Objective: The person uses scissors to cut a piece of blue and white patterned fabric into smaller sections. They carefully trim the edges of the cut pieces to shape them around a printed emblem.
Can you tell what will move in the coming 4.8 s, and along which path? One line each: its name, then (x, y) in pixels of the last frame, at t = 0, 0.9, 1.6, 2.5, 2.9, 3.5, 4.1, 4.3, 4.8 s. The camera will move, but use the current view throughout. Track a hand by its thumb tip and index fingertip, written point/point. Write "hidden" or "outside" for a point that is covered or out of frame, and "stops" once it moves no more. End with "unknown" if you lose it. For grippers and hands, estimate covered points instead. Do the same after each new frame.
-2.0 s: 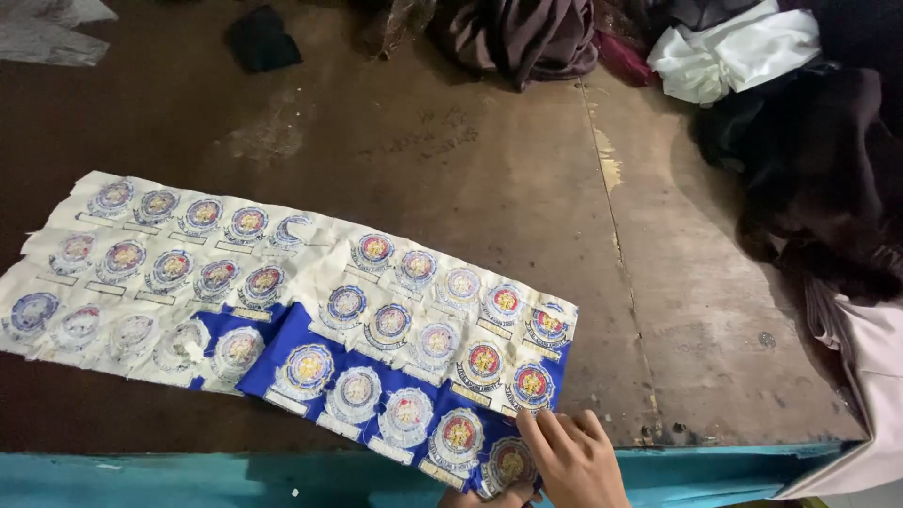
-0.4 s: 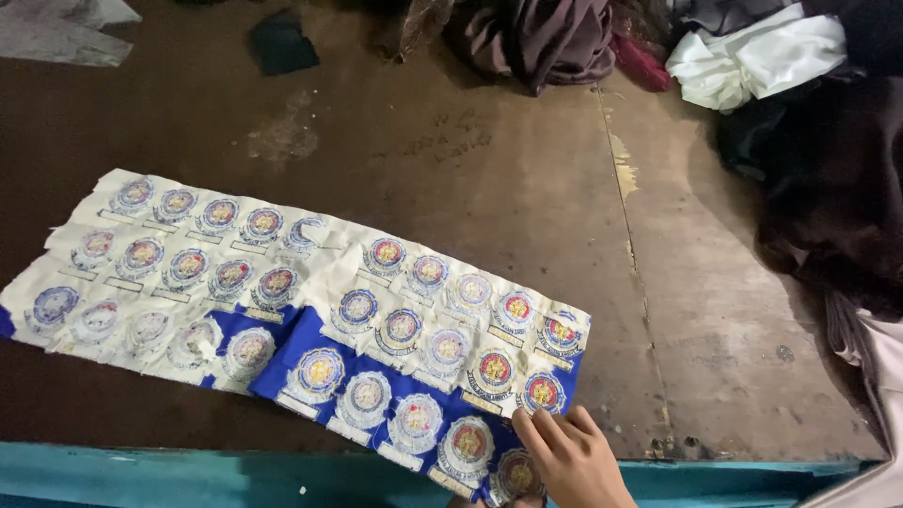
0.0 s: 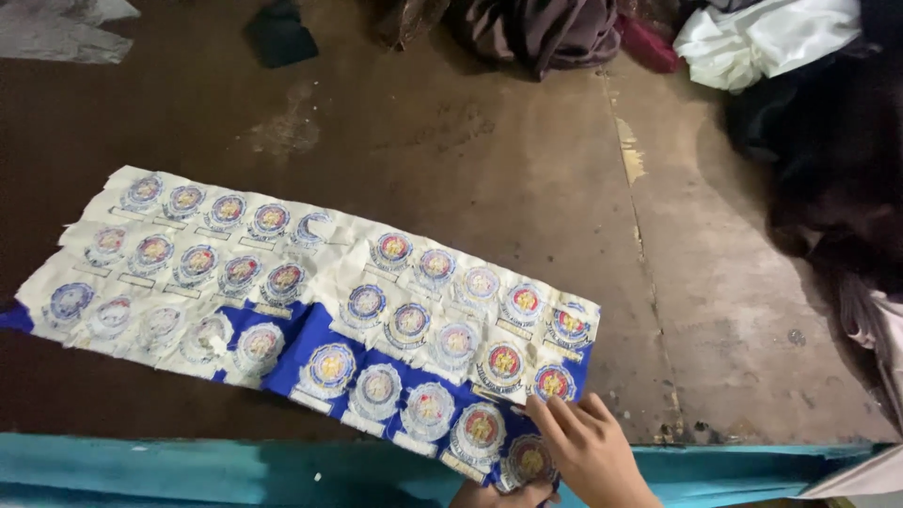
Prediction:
large blue and white emblem fabric sheet: (317, 303) (313, 305) hidden hidden (313, 309) (320, 352) (305, 331) (304, 318) (292, 308)
small metal scissors: hidden (525, 415) (523, 419) (504, 417) (500, 409) (514, 372) (510, 366) (502, 363) (478, 347)
right hand: (539, 429)/(532, 401) (541, 424)/(533, 405) (515, 444)/(538, 410) (529, 427)/(518, 406) (525, 425)/(512, 406) (549, 391)/(532, 372) (535, 388)/(521, 358) (529, 381)/(515, 355) (499, 355)/(496, 352)

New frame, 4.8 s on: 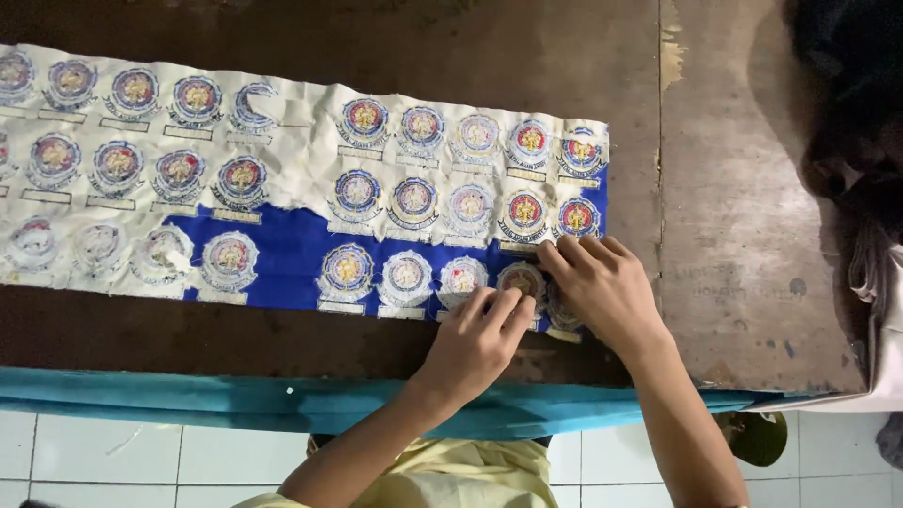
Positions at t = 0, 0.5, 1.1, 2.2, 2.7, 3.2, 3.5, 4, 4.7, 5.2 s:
small metal scissors: (526, 248) (520, 248) (502, 241) (500, 242) (490, 244) (473, 243) (458, 243) (435, 235) (448, 240) (441, 236)
left hand: (530, 309)/(527, 306) (524, 307)/(531, 307) (521, 308)/(523, 320) (519, 310)/(522, 319) (518, 310)/(525, 316) (522, 312)/(525, 317) (511, 311)/(525, 318) stops
right hand: (554, 257)/(550, 254) (544, 255)/(537, 252) (541, 260)/(517, 241) (541, 260)/(517, 240) (528, 262)/(504, 238) (514, 257)/(490, 238) (498, 244)/(474, 236) (483, 241)/(451, 229) (491, 247)/(464, 233) (482, 242)/(461, 234)

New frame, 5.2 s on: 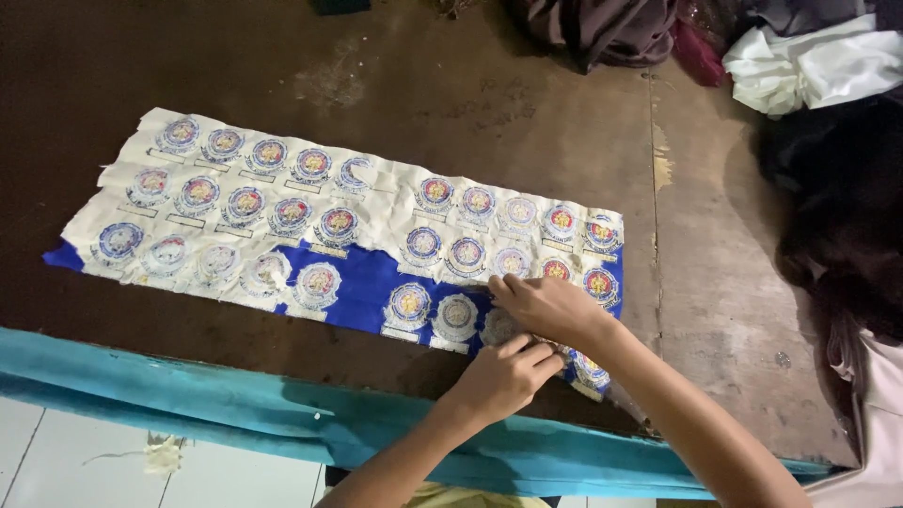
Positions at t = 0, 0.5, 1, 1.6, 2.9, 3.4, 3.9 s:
small metal scissors: (483, 288) (464, 284) (449, 281) (438, 279) (412, 266) stops
right hand: (516, 296)/(500, 287) (494, 289)/(483, 281) (477, 287)/(468, 278) (466, 283)/(455, 274) (441, 273)/(428, 264) stops

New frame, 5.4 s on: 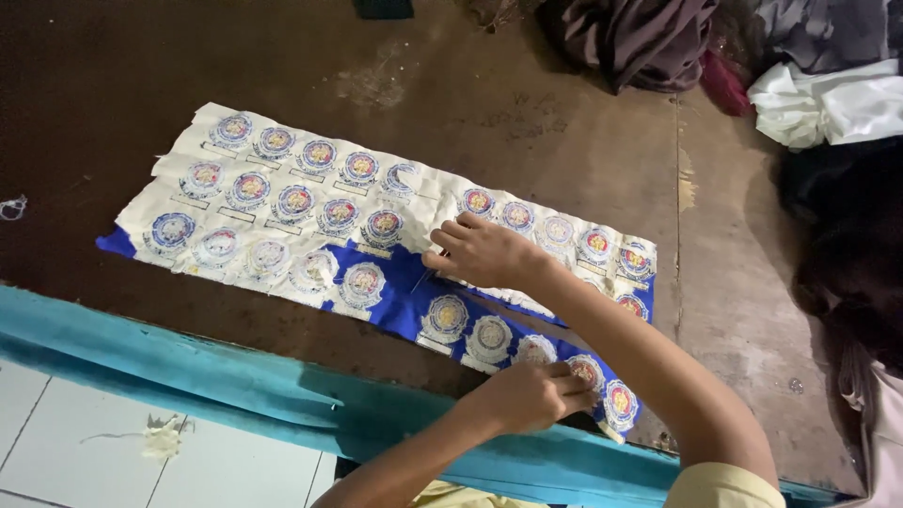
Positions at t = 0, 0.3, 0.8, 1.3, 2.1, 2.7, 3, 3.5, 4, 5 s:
narrow blue emblem fabric strip: (525, 353) (526, 352) (527, 351) (527, 352) (529, 350) (527, 345) (527, 342) (527, 342) (528, 342) (535, 335)
small metal scissors: (429, 271) (426, 276) (427, 271) (423, 282) (410, 298) (396, 313) (393, 320) (384, 336) (387, 329) (570, 244)
left hand: (571, 403)/(592, 394) (569, 400)/(590, 395) (569, 400)/(591, 395) (575, 397)/(592, 395) (571, 397)/(591, 397) (573, 396)/(588, 392) (570, 393)/(589, 388) (568, 391)/(590, 387) (569, 392)/(588, 388) (592, 384)/(596, 368)
right hand: (451, 259)/(432, 254) (441, 258)/(433, 262) (442, 251)/(424, 252) (445, 254)/(425, 266) (431, 268)/(415, 282) (400, 280)/(400, 292) (402, 286)/(395, 299) (394, 299)/(391, 310) (399, 291)/(393, 304) (575, 252)/(578, 234)

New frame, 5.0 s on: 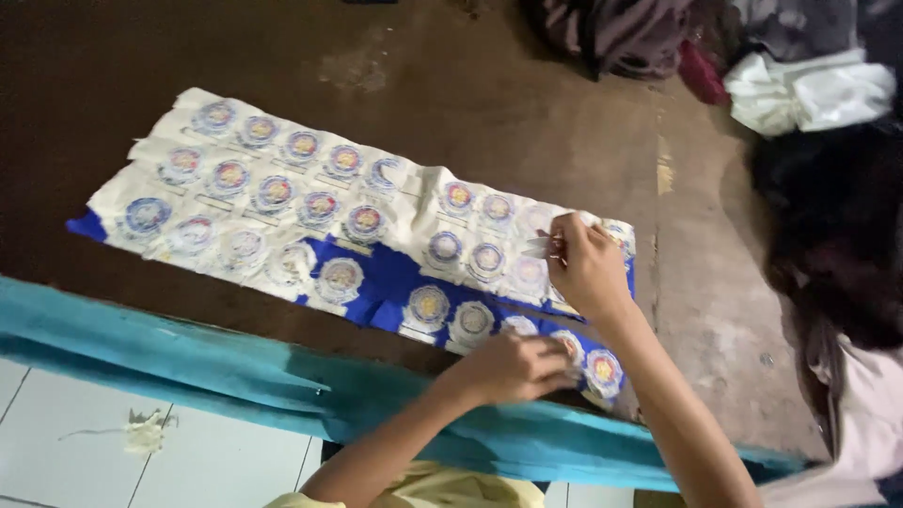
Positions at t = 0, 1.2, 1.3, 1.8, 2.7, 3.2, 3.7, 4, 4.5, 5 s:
large blue and white emblem fabric sheet: (367, 220) (332, 195) (330, 198) (367, 225) stops
narrow blue emblem fabric strip: (511, 327) (612, 248) (618, 251) (727, 225) (645, 177) (649, 179) (651, 185) stops
small metal scissors: (550, 240) (675, 216) (690, 218) (670, 218) (633, 218) (643, 221) (651, 221) stops
left hand: (564, 377)/(568, 361) (408, 227)/(408, 184) (411, 237)/(410, 195) (648, 258)/(650, 243) (614, 171)/(590, 164) (629, 203)/(610, 165) (630, 221)/(620, 171) (633, 224)/(624, 170) (638, 228)/(628, 173) (637, 227)/(631, 174)
right hand: (555, 248)/(558, 231) (673, 226)/(692, 233) (680, 229)/(710, 236) (835, 150)/(841, 157) (640, 223)/(630, 237) (652, 222)/(636, 238) (660, 227)/(643, 246) stops

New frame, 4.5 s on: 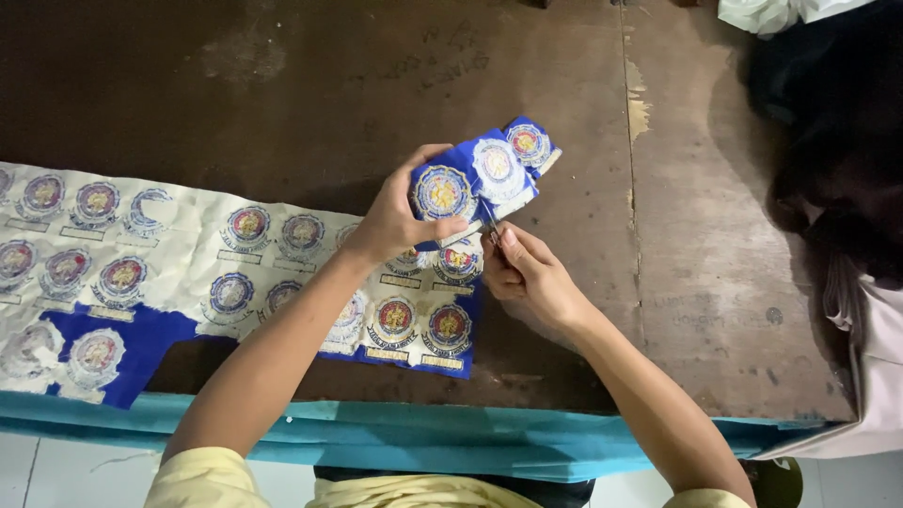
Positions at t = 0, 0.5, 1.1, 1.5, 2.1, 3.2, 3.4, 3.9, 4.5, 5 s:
narrow blue emblem fabric strip: (488, 176) (488, 177) (486, 174) (484, 175) (490, 179) (483, 178) (483, 178) (476, 174) (485, 190) (490, 198)
small metal scissors: (492, 223) (493, 226) (494, 225) (493, 226) (495, 228) (489, 232) (490, 232) (489, 242) (497, 234) (500, 239)
left hand: (471, 238)/(456, 156) (467, 238)/(460, 158) (461, 234)/(456, 154) (462, 236)/(457, 156) (467, 245)/(463, 162) (462, 236)/(456, 153) (463, 239)/(456, 154) (461, 228)/(452, 149) (474, 248)/(469, 168) (480, 260)/(479, 176)

